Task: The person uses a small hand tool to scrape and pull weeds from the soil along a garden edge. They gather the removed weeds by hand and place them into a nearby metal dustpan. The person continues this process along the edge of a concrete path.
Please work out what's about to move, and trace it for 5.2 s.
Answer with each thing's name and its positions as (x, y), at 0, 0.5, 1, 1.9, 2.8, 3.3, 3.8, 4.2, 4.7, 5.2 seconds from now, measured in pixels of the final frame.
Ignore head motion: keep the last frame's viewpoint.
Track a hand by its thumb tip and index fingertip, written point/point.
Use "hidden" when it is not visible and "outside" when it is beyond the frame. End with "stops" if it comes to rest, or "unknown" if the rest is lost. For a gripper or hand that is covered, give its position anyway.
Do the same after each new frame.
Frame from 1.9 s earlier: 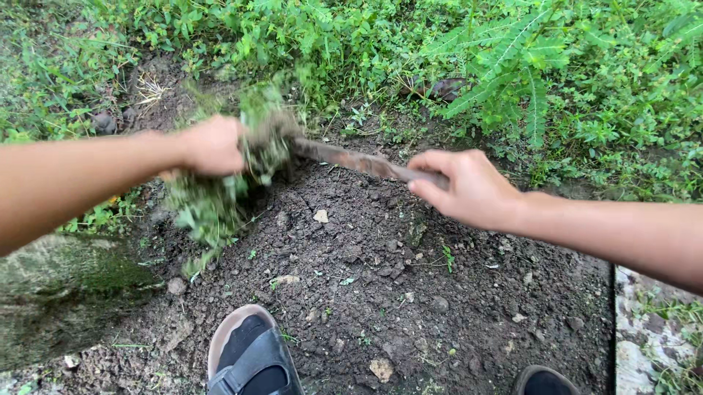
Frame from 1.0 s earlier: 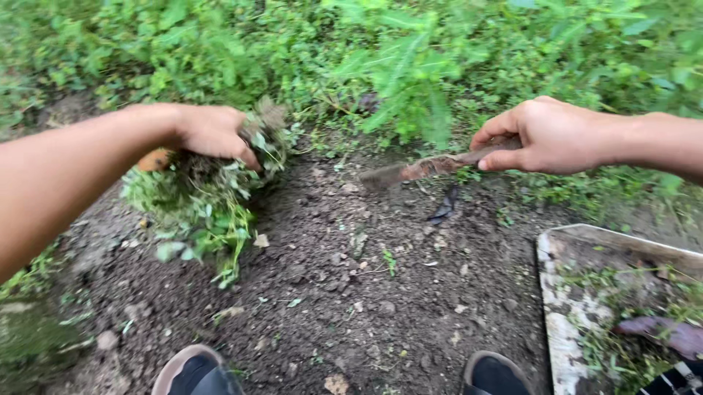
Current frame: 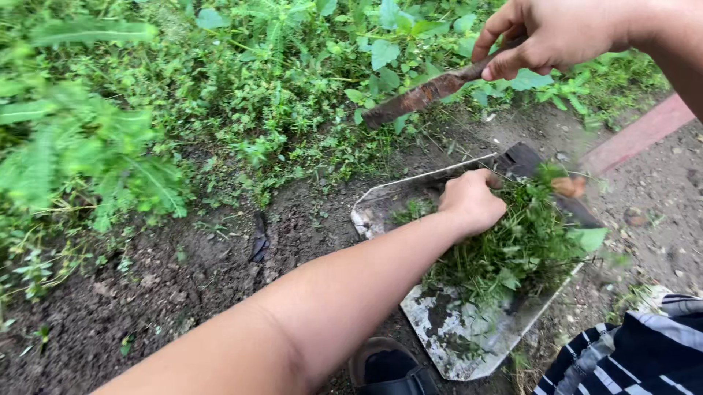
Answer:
rusty flat-bladed hand tool: (450, 82) (345, 164) (206, 252) (265, 255) (309, 232) (315, 222) (285, 214) (337, 236) (316, 242) (290, 165)
bunch of small leafy weeds: (511, 236) (413, 260) stops
left hand: (492, 205)/(496, 186) (295, 250)/(296, 240) (98, 310)/(114, 287) (201, 254)/(202, 239) (242, 239)/(237, 223) (189, 228)/(192, 230) (202, 271)/(199, 273) (198, 270)/(193, 278) (266, 237)/(250, 240) (192, 173)/(193, 180)
right hand: (488, 82)/(477, 66) (380, 165)/(376, 153) (226, 249)/(233, 249) (280, 257)/(287, 259) (326, 230)/(330, 234) (336, 215)/(341, 222) (310, 210)/(315, 210) (364, 225)/(362, 227) (341, 244)/(336, 240) (311, 168)/(310, 169)

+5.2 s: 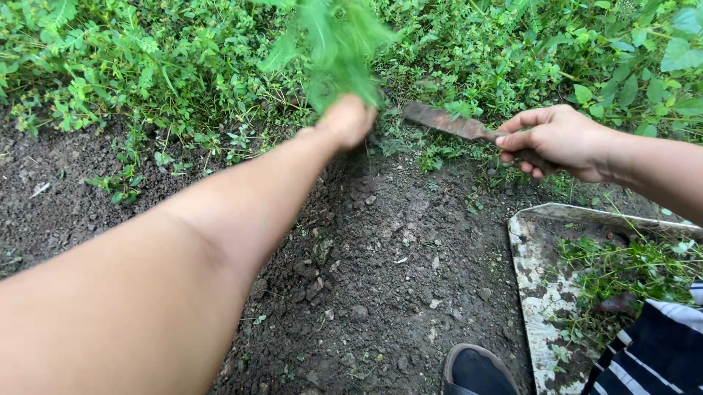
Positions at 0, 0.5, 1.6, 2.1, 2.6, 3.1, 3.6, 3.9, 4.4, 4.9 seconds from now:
rusty flat-bladed hand tool: (479, 132) (450, 183) (410, 165) (409, 170) (412, 185) (425, 174) (420, 175) (388, 177) (384, 164) (418, 158)
tall feathery weed bunch: (332, 46) (349, 40) (178, 87) (178, 164) (140, 199) (146, 204) (161, 186) (131, 182) (131, 182) (143, 192)
left hand: (372, 105)/(365, 113) (380, 103)/(387, 98) (362, 130)/(361, 133) (369, 128)/(360, 130) (288, 135)/(287, 143) (321, 130)/(316, 124) (333, 159)/(328, 130) (317, 143)/(313, 141) (318, 144)/(315, 143) (253, 118)/(246, 130)
right hand: (502, 142)/(496, 144) (478, 188)/(470, 193) (422, 176)/(420, 176) (418, 192)/(422, 188) (440, 209)/(444, 191) (452, 198)/(452, 177) (436, 182)/(437, 184) (401, 183)/(402, 183) (400, 183)/(405, 175) (440, 180)/(441, 163)

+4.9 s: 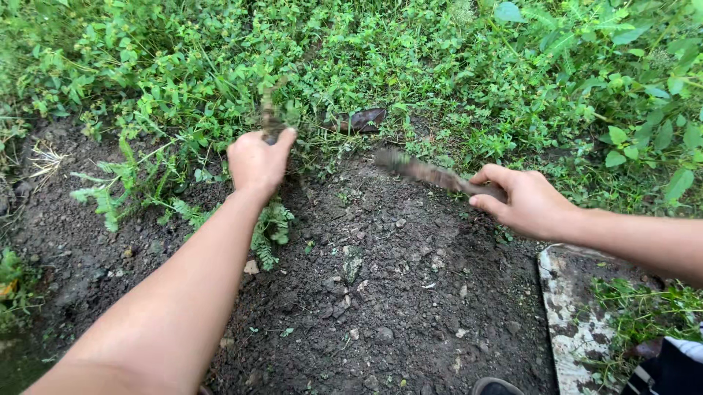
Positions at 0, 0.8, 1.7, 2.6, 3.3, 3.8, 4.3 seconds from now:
rusty flat-bladed hand tool: (445, 179) (415, 191) (378, 202) (435, 182) (411, 183) (410, 179) (403, 161)
tall feathery weed bunch: (187, 197) (185, 204) (168, 194) (172, 173) (179, 170) (182, 164) (175, 178)
left hand: (288, 133)/(279, 143) (348, 187)/(335, 185) (324, 164)/(312, 162) (256, 124)/(244, 125) (356, 153)/(368, 135) (360, 138)/(357, 140) (359, 129)/(350, 132)
right hand: (466, 201)/(467, 185) (437, 206)/(430, 190) (388, 211)/(391, 214) (449, 189)/(457, 204) (422, 191)/(427, 207) (419, 188)/(420, 200) (407, 174)/(412, 166)

